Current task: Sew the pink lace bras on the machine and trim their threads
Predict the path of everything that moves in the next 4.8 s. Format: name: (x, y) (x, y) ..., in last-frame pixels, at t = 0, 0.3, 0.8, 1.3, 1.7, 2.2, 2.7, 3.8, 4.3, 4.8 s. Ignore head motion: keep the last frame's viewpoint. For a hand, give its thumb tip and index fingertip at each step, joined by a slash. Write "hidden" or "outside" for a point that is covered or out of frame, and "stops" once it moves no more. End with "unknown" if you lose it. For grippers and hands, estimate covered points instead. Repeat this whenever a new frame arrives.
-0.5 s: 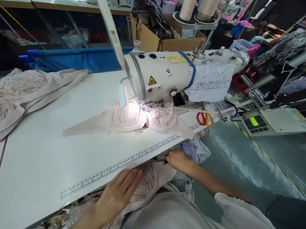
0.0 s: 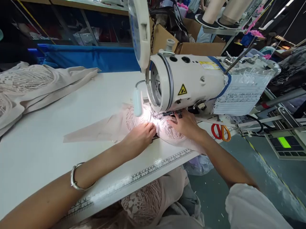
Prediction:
black thread snips: hidden hidden (169, 127) (168, 128) (168, 125) (167, 121) (169, 119) (168, 123) (167, 127) (166, 128)
left hand: (148, 134)/(152, 134) (146, 133)/(152, 133) (142, 132)/(155, 124) (140, 125)/(152, 122) (141, 124)/(151, 122) (155, 136)/(157, 125) (152, 135)/(157, 126) (150, 133)/(156, 123) (148, 134)/(156, 124) (145, 131)/(155, 123)
right hand: (169, 118)/(170, 113) (170, 118)/(169, 116) (173, 121)/(160, 123) (174, 122)/(159, 121) (169, 123)/(165, 124) (166, 122)/(164, 119) (164, 119)/(169, 122) (169, 121)/(162, 117) (173, 124)/(158, 121) (172, 125)/(159, 122)

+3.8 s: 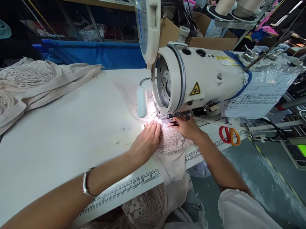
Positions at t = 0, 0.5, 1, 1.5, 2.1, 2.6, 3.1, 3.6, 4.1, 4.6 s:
pink lace bra: (160, 126) (160, 126) (159, 127) (159, 128) (158, 125) (155, 125) (151, 122) (151, 121) (146, 121) (145, 118)
black thread snips: (173, 124) (171, 129) (170, 129) (170, 129) (169, 129) (169, 130) (171, 132) stops
left hand: (154, 135)/(160, 124) (151, 135)/(160, 125) (149, 132)/(159, 124) (147, 129)/(158, 122) (147, 124)/(155, 122) (158, 131)/(158, 134) (159, 132)/(162, 131) (156, 131)/(159, 130) (156, 128)/(156, 130) (154, 129)/(159, 128)
right hand: (174, 122)/(166, 118) (179, 126)/(163, 122) (177, 127)/(163, 123) (174, 126)/(163, 123) (174, 127)/(163, 124) (173, 128)/(161, 124) (168, 126)/(163, 129) (170, 126)/(162, 128) (170, 126)/(161, 127) (172, 125)/(161, 125)

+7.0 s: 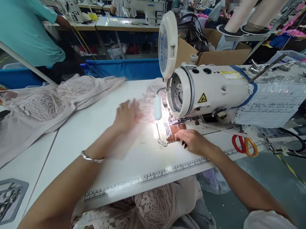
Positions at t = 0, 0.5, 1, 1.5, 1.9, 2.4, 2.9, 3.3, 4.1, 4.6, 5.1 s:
pink lace bra: (41, 105) (79, 139) (147, 198) (166, 163) (166, 165) (167, 172) (164, 176) (158, 175) (162, 161) (178, 153) (178, 156)
black thread snips: (185, 144) (180, 153) (179, 158) (179, 163) (177, 160) (172, 169) (171, 175) (157, 177) (179, 160) (179, 128) (178, 131)
right hand: (187, 139)/(179, 143) (181, 147)/(176, 150) (175, 222)/outside (164, 162)/(171, 162) (167, 158)/(174, 168) (159, 175)/(173, 177) (162, 180)/(175, 184) (148, 181)/(160, 185) (175, 163)/(174, 167) (178, 129)/(177, 128) (175, 130)/(176, 131)

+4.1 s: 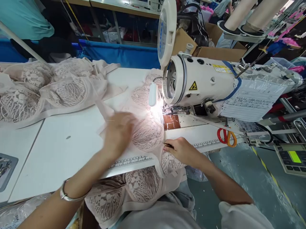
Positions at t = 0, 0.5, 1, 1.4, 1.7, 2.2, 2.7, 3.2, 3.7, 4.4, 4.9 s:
pink lace bra: (153, 143) (169, 140) (168, 143) (167, 142) (167, 142) (168, 142) (168, 141) (166, 136) (162, 138) (164, 133) (165, 130)
black thread snips: (168, 146) (172, 119) (170, 121) (166, 123) (166, 125) (166, 124) (169, 125) (164, 120) (173, 136) (171, 126) (171, 125)
left hand: (133, 123)/(136, 116) (165, 133)/(172, 132) (167, 133)/(164, 121) (165, 132)/(160, 128) (165, 131)/(165, 119) (164, 129)/(164, 118) (159, 134)/(168, 128) (155, 123)/(162, 125) (162, 133)/(162, 127) (163, 129)/(163, 126) (163, 129)/(163, 123)
right hand: (165, 148)/(163, 151) (171, 119)/(169, 119) (168, 120)/(168, 121) (167, 119)/(165, 120) (167, 121)/(164, 119) (168, 121)/(163, 117) (171, 122)/(165, 119) (168, 117)/(165, 120) (170, 131)/(173, 136) (175, 127)/(166, 117) (172, 123)/(164, 119)

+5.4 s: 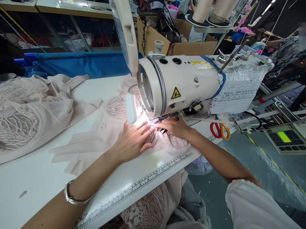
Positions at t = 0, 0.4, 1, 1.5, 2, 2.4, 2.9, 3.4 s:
black thread snips: (163, 130) (170, 132) (166, 132) (169, 124) (162, 121) (166, 121) (183, 124) (248, 154)
right hand: (164, 125)/(158, 127) (171, 130)/(164, 127) (168, 127)/(156, 127) (167, 123)/(165, 122) (158, 122)/(157, 119) (163, 122)/(162, 122) (176, 123)/(177, 130) (231, 148)/(232, 156)

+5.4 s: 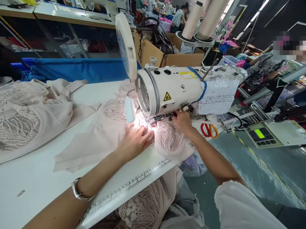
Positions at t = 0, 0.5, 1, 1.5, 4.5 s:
pink lace bra: (115, 111) (115, 111) (115, 111) (115, 111) (143, 195)
black thread snips: (174, 114) (160, 127) (164, 130) (162, 132) (166, 192)
left hand: (151, 137)/(150, 133) (151, 143)/(150, 140) (147, 140)/(147, 140) (146, 138)/(148, 133) (132, 212)/(148, 197)
right hand: (169, 116)/(167, 114) (161, 125)/(158, 125) (166, 128)/(155, 126) (166, 126)/(152, 127) (163, 195)/(159, 201)

